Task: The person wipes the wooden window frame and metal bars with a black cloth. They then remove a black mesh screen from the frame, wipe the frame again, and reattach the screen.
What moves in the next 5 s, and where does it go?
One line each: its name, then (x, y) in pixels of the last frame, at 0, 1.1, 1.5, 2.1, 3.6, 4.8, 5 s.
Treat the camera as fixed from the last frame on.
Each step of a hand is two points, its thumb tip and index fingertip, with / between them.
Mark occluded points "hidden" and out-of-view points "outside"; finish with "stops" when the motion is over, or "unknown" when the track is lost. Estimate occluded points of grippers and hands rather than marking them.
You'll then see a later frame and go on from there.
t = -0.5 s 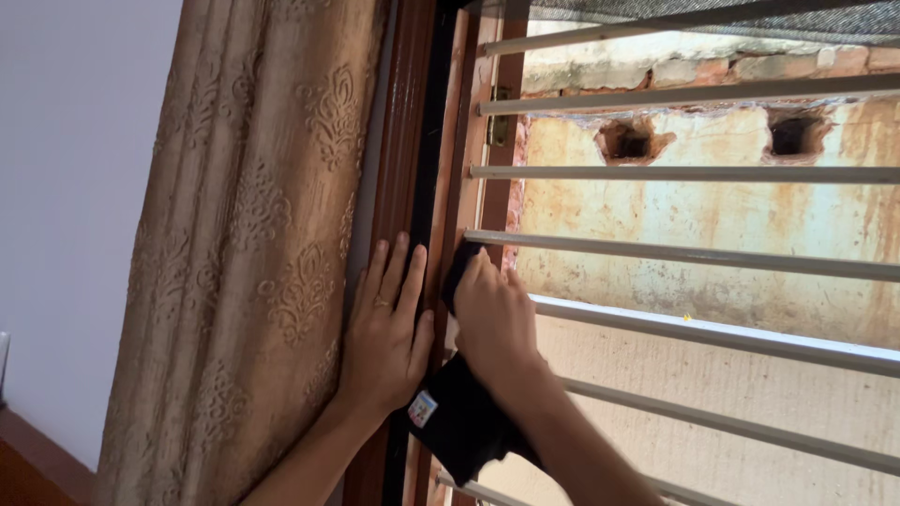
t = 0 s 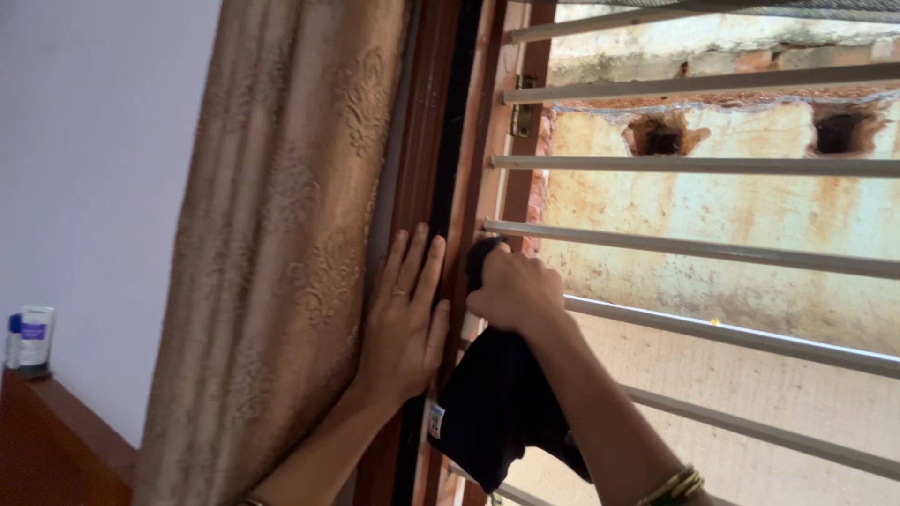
black cloth: (495, 394) (474, 451) (456, 470) (460, 475) outside outside outside
left hand: (441, 299)/(435, 236) (441, 351)/(432, 294) (437, 351)/(432, 297) (439, 369)/(434, 313) (438, 406)/(429, 350) (442, 451)/(428, 392) (441, 455)/(427, 392)
right hand: (482, 306)/(499, 271) (473, 361)/(493, 311) (467, 392)/(488, 306) (460, 414)/(459, 359) (476, 444)/(485, 412) outside/(468, 467) outside/(484, 453)

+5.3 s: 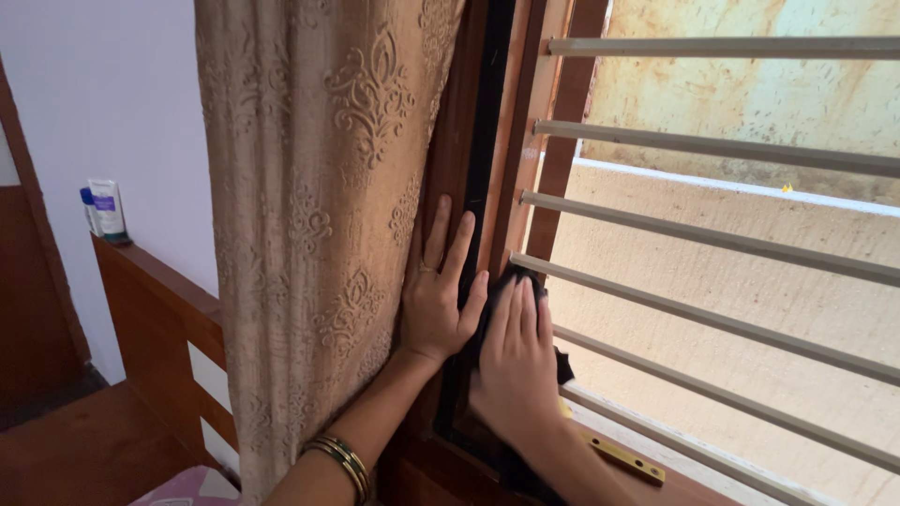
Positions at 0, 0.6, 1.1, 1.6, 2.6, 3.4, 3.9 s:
black cloth: (517, 377) (524, 365) (536, 404) (519, 413) (560, 456) (534, 503) (533, 499)
left hand: (481, 271)/(467, 215) (480, 293)/(464, 238) (484, 295)/(469, 240) (484, 299)/(468, 244) (483, 314)/(468, 260) (488, 320)/(471, 267) (491, 325)/(477, 272)
right hand: (496, 355)/(516, 272) (501, 357)/(500, 303) (483, 401)/(510, 324) (503, 389)/(520, 333) (522, 458)/(504, 417) (468, 418)/(511, 363) (489, 440)/(551, 383)

